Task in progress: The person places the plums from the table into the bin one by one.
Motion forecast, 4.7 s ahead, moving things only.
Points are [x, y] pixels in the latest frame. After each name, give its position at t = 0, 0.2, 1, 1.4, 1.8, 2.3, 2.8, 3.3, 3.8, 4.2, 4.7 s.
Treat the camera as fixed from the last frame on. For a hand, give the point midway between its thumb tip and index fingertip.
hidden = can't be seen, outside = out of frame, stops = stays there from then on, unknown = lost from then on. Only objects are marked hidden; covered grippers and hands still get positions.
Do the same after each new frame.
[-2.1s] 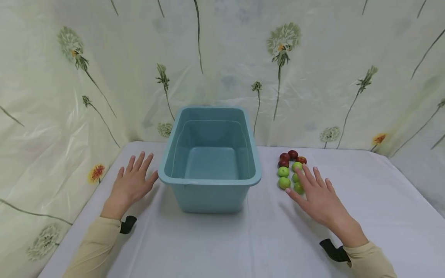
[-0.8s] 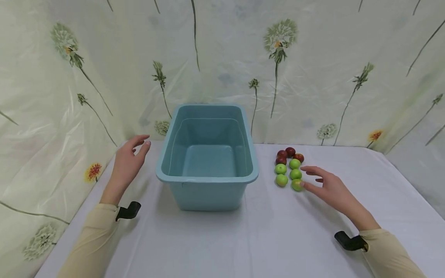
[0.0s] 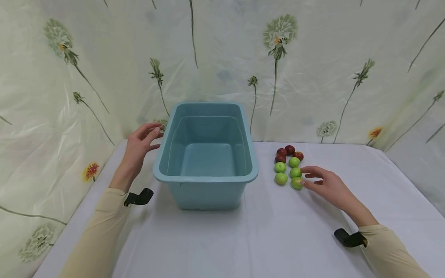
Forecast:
green plum: [297, 184] [297, 184] [297, 183] [297, 183] [297, 183] [291, 177] [286, 171] [279, 161] [274, 153] [272, 147] [270, 139]
right hand: [306, 174] [306, 174] [303, 179] [302, 181] [302, 180] [297, 174] [291, 169] [285, 160] [281, 152] [279, 146] [278, 139]

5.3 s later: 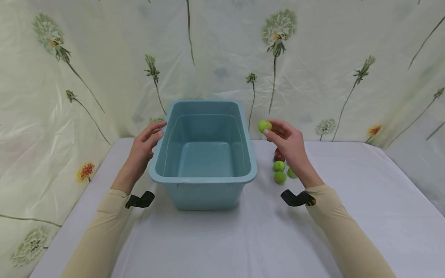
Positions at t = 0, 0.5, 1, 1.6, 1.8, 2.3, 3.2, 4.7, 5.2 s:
green plum: [265, 127] [255, 120] [243, 113] [223, 114] [219, 116] [209, 126] [206, 165] stops
right hand: [273, 127] [266, 120] [255, 113] [236, 115] [232, 117] [221, 128] [222, 131] [259, 127] [268, 133]

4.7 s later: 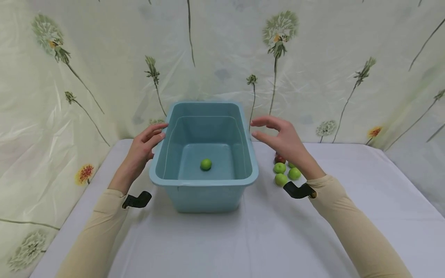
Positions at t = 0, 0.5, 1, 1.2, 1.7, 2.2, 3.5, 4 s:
right hand: [260, 128] [269, 135] [276, 144] [279, 151] [285, 161] [285, 171] [286, 177] [283, 173]

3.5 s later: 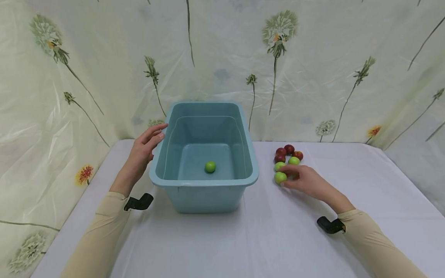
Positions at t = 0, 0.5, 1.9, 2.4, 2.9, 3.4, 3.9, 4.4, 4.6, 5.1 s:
green plum: [280, 178] [277, 174] [270, 155] [268, 143] [263, 133] [254, 124] [242, 119] [230, 119] [225, 120] [213, 126]
right hand: [286, 176] [283, 172] [276, 154] [275, 144] [269, 133] [261, 126] [250, 120] [239, 120] [233, 121] [222, 127]

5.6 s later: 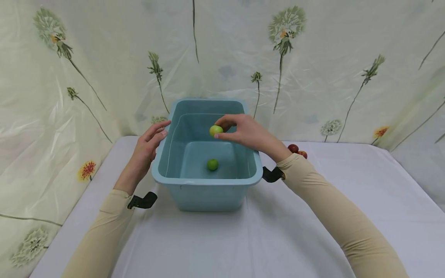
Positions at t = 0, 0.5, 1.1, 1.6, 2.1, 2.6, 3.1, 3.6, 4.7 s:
green plum: [216, 131] [223, 178] [223, 178] hidden hidden hidden hidden hidden hidden
right hand: [224, 133] [224, 133] [230, 131] [245, 124] [261, 123] [271, 131] [280, 140] [287, 148] [304, 166]

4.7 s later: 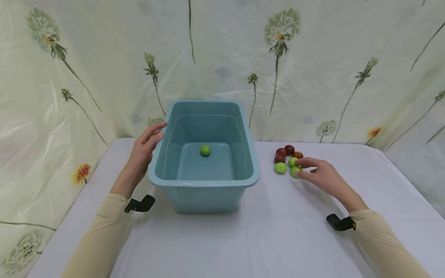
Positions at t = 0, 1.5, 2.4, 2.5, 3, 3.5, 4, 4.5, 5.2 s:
green plum: [296, 171] [294, 167] [285, 159] [284, 159] [279, 154] [273, 149] [270, 142] [267, 135] [260, 123]
right hand: [300, 166] [300, 167] [292, 158] [290, 158] [284, 154] [279, 149] [276, 142] [274, 135] [268, 124]

